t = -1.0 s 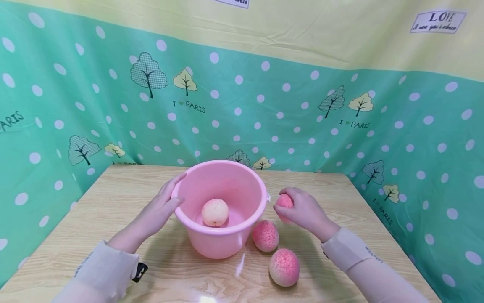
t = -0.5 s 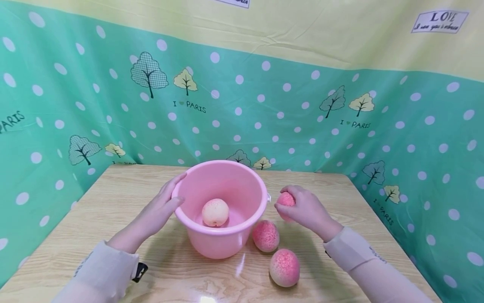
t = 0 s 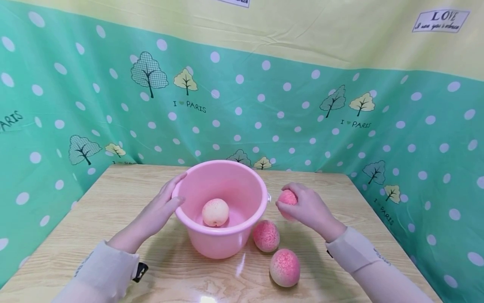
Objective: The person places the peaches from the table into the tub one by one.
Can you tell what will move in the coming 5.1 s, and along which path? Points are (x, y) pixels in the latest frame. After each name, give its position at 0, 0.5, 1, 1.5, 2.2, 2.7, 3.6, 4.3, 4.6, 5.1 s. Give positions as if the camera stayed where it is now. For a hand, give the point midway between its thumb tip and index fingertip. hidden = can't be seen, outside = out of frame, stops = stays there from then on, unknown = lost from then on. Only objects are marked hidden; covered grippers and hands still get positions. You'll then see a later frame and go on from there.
pink peach: (288, 203) (289, 199) (291, 196) (292, 190) (292, 185) (289, 184) (277, 183) (267, 182) (262, 183) (255, 185)
right hand: (278, 198) (279, 194) (279, 190) (280, 184) (281, 179) (278, 177) (265, 176) (255, 176) (249, 179) (241, 180)

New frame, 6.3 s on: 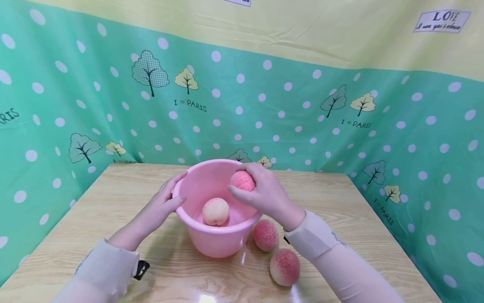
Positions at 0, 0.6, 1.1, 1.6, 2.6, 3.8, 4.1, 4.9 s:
pink peach: (243, 184) (236, 184) (231, 183) (228, 181) (227, 184) (229, 222) stops
right hand: (229, 181) (222, 181) (216, 182) (214, 181) (214, 186) (224, 185) (228, 188) (239, 196)

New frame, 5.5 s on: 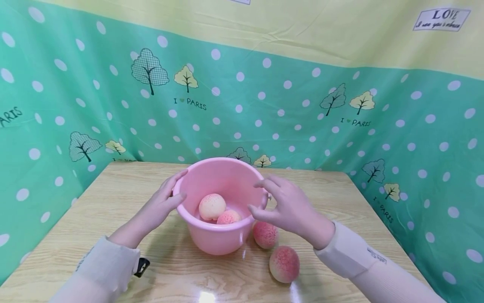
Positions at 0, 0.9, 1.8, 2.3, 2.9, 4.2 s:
right hand: (249, 199) (260, 213) (266, 226) (268, 234) (272, 244) (272, 257)

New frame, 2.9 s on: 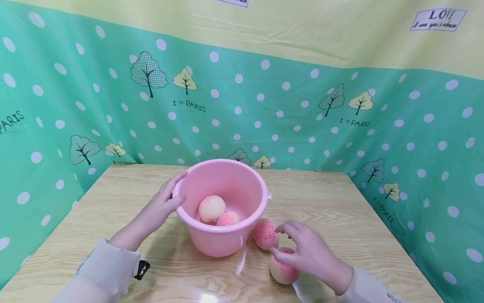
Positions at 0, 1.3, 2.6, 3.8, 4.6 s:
right hand: (272, 245) (272, 258) (268, 266) stops

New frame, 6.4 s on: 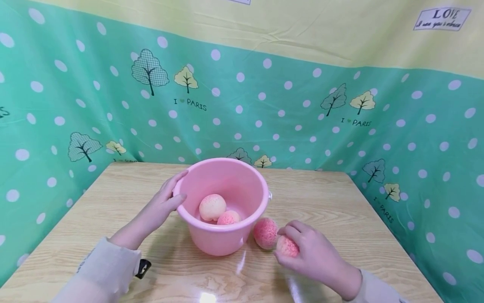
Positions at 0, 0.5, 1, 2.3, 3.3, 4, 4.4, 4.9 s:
pink and cream peach: (289, 249) (289, 243) (289, 239) (287, 224) (282, 211) (277, 207) (272, 206) (267, 202)
right hand: (275, 248) (275, 240) (274, 237) (272, 219) (269, 206) (263, 202) (259, 201) (254, 198)

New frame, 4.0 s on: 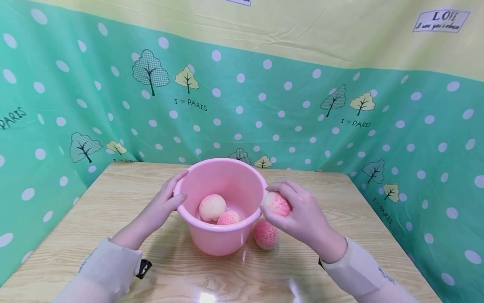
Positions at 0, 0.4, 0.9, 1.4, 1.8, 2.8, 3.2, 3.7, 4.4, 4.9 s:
pink and cream peach: (277, 207) (272, 205) (267, 202) (260, 198) (256, 196) (247, 190) (244, 188) (241, 187) (238, 184) (237, 183)
right hand: (263, 202) (259, 200) (254, 198) (246, 193) (242, 191) (234, 187) (231, 186) (227, 186) (225, 184) (224, 183)

